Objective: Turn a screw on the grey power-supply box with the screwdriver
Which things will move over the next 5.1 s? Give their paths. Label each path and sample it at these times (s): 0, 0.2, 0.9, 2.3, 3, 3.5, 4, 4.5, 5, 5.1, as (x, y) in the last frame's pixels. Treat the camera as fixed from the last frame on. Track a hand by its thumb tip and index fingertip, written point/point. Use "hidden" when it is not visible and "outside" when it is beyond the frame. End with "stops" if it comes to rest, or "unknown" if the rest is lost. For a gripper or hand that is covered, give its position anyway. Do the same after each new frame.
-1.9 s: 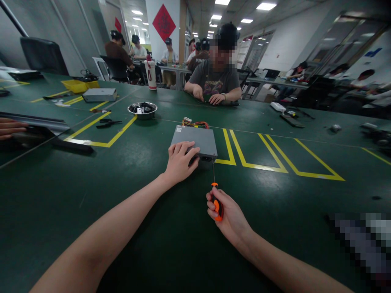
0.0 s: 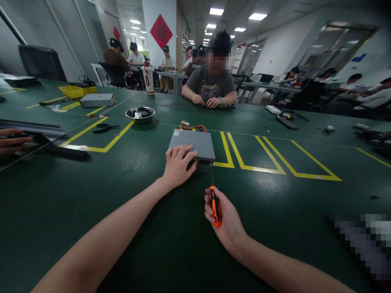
orange and black screwdriver: (214, 201) (214, 201) (212, 203) (206, 199) (202, 200) (201, 199) (201, 200) (201, 203) (203, 223) (202, 224)
left hand: (195, 162)/(198, 155) (195, 162)/(197, 154) (195, 162)/(197, 155) (195, 162)/(197, 155) (195, 162)/(197, 155) (195, 162)/(197, 155) (195, 162)/(197, 155) (195, 163)/(198, 156) (195, 175)/(197, 167) (195, 176)/(197, 168)
right hand: (214, 188)/(209, 193) (213, 188)/(209, 195) (212, 189)/(205, 198) (203, 187)/(200, 192) (200, 188)/(198, 193) (198, 189)/(199, 194) (200, 188)/(197, 192) (201, 189)/(195, 193) (204, 207)/(195, 210) (204, 209)/(195, 210)

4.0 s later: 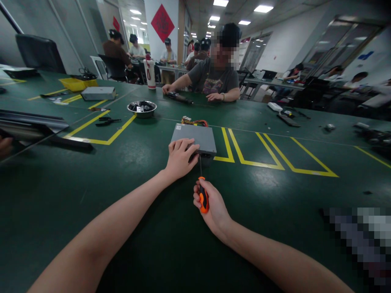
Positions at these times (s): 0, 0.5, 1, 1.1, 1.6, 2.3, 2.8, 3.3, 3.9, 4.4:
orange and black screwdriver: (202, 190) (203, 193) (204, 211) (203, 212) (202, 211) (202, 211) (201, 210) (204, 204) (203, 208) (200, 209)
left hand: (196, 155)/(199, 148) (197, 156)/(200, 150) (197, 167)/(199, 160) (197, 168)/(199, 161) (197, 168)/(199, 160) (197, 168)/(199, 159) (198, 172)/(202, 164) (204, 176)/(205, 176) (198, 169)/(203, 156) (197, 167)/(202, 157)
right hand: (201, 179)/(198, 183) (203, 180)/(197, 184) (205, 197)/(197, 199) (205, 198)/(197, 199) (205, 196)/(197, 202) (197, 199)/(198, 203) (204, 197)/(196, 200) (219, 214)/(211, 207) (207, 239)/(193, 235) (202, 246)/(192, 232)

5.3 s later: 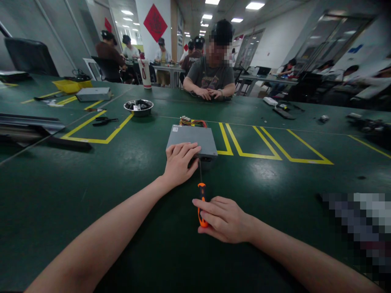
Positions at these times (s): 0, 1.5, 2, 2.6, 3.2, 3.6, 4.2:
right hand: (203, 231)/(199, 220) (206, 228)/(208, 216) (206, 227)/(206, 217) (207, 228)/(208, 217) (208, 231)/(206, 213) (207, 228)/(208, 214) (212, 215)/(204, 208)

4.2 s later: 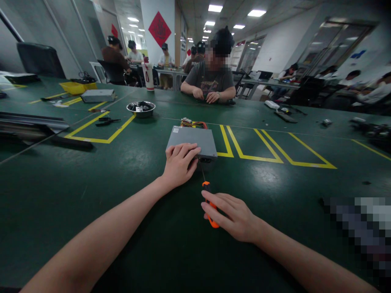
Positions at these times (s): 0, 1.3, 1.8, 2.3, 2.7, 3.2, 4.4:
orange and black screwdriver: (208, 198) (221, 198) (219, 197) stops
right hand: (212, 216)/(204, 208) (220, 211)/(215, 209) (219, 224)/(212, 207) (214, 230)/(215, 212) (214, 217)/(219, 217) (213, 222)/(215, 217) (213, 227)/(217, 215)

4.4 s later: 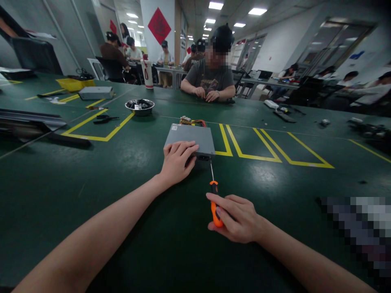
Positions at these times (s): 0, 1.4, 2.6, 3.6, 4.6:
orange and black screwdriver: (215, 197) (212, 197) (210, 198) (208, 196) (201, 191)
right hand: (211, 225)/(215, 214) (211, 228)/(207, 210) (210, 220)/(204, 211) (206, 215)/(203, 207) (199, 206)/(194, 199)

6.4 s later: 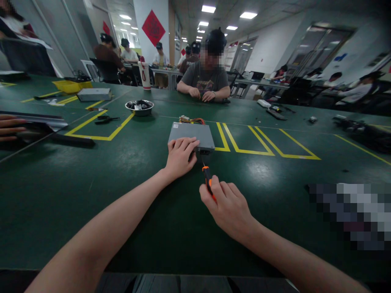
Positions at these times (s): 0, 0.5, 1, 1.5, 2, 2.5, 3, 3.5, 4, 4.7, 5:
orange and black screwdriver: (208, 177) (210, 176) (210, 178) (208, 177) (209, 177) (211, 176) (211, 175) (231, 174) (227, 176) stops
right hand: (210, 192)/(202, 186) (210, 189)/(207, 183) (209, 191)/(207, 184) (211, 192)/(204, 186) (209, 191)/(204, 185) (211, 188)/(208, 182) (214, 186)/(212, 180) (234, 184)/(235, 179) (227, 186)/(228, 180) (221, 190)/(222, 183) (228, 184)/(229, 184)

